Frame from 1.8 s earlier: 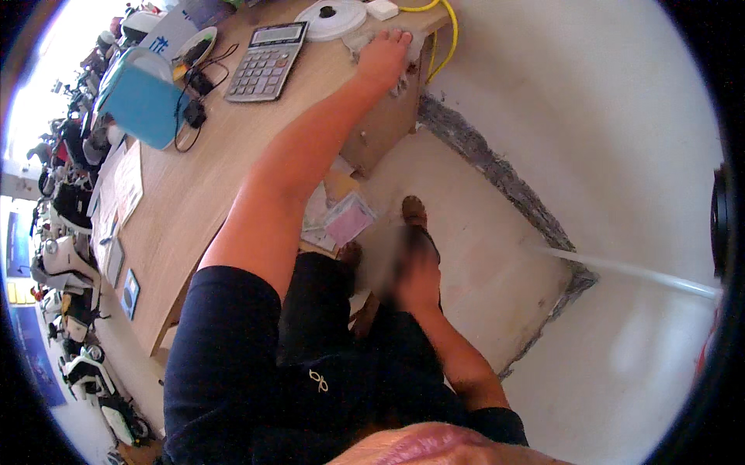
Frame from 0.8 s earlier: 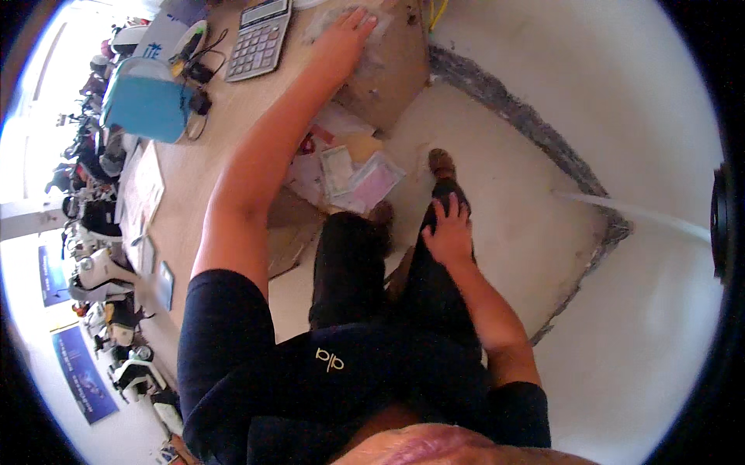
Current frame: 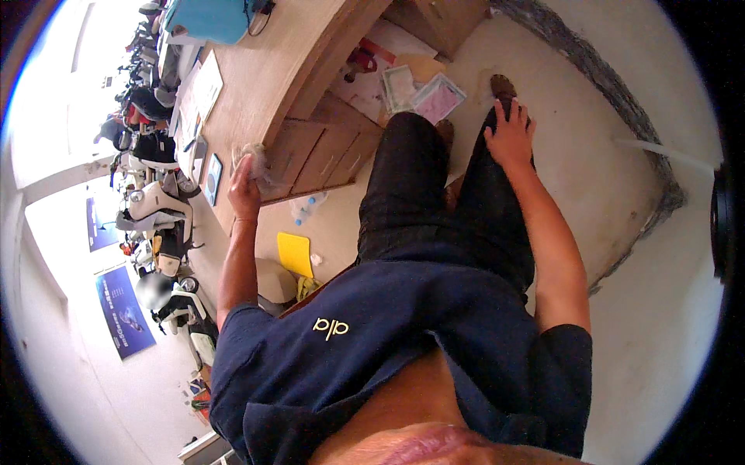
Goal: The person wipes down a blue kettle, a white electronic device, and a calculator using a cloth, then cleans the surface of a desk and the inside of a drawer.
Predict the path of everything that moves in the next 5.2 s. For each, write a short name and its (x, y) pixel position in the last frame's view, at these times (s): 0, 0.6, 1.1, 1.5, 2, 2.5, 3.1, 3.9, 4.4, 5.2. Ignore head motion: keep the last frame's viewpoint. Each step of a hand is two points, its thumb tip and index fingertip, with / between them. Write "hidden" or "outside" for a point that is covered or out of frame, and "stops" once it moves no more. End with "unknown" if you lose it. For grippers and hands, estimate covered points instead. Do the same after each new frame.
grey cleaning cloth: (253, 165) (387, 95) (372, 75) (361, 60) (347, 44) (308, 117) (378, 36) (290, 157) (290, 158) outside
left hand: (247, 177)/(246, 154) (314, 83)/(307, 52) (304, 76)/(303, 50) (304, 76)/(303, 50) (303, 73)/(304, 47) (296, 65)/(301, 43) (289, 66)/(293, 44) (263, 136)/(261, 114) (263, 136)/(261, 114) (292, 106)/(289, 78)
right hand: (489, 126)/(499, 100) (393, 82)/(379, 85) outside (340, 15)/(350, 2) (352, 27)/(345, 23) (314, 101)/(307, 101) (393, 23)/(378, 22) (286, 138)/(275, 140) (281, 130)/(273, 136) outside

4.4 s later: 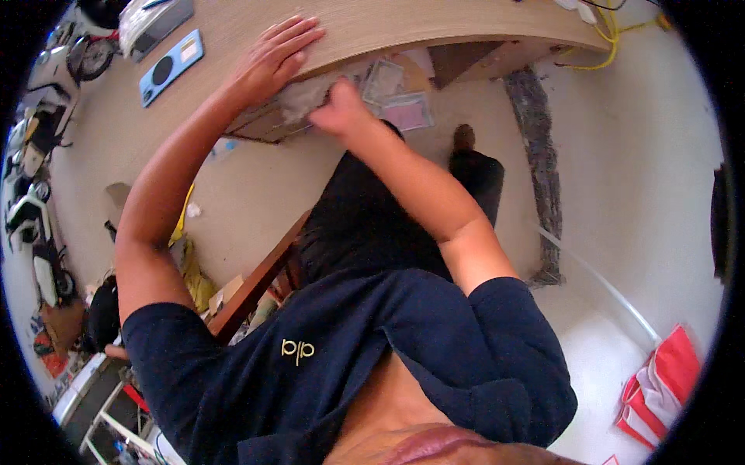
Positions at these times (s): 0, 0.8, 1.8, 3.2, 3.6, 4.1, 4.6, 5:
grey cleaning cloth: (304, 99) (540, 50) hidden (529, 71) hidden hidden hidden hidden
left hand: (307, 55)/(325, 29) (378, 55)/(394, 25) (362, 61)/(382, 30) (362, 53)/(378, 19) (366, 53)/(382, 18) (366, 50)/(384, 17) (366, 49)/(386, 16) (372, 51)/(388, 16)
right hand: (323, 63)/(300, 59) (547, 37)/(543, 31) (539, 35)/(537, 34) (549, 76)/(541, 73) (429, 27)/(441, 21) (470, 35)/(477, 35) (367, 42)/(375, 23) (457, 44)/(464, 41)

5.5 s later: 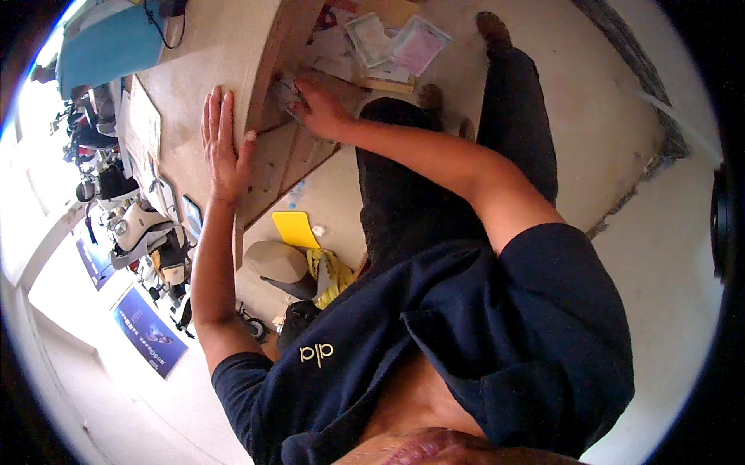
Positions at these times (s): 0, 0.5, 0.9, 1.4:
grey cleaning cloth: (284, 93) (387, 52) (392, 41) hidden
left hand: (253, 130)/(229, 92) (250, 127)/(226, 90) (313, 126)/(308, 95) (376, 44)/(369, 38)
right hand: (296, 103)/(298, 80) (387, 61)/(395, 41) (402, 53)/(400, 37) (418, 73)/(417, 75)

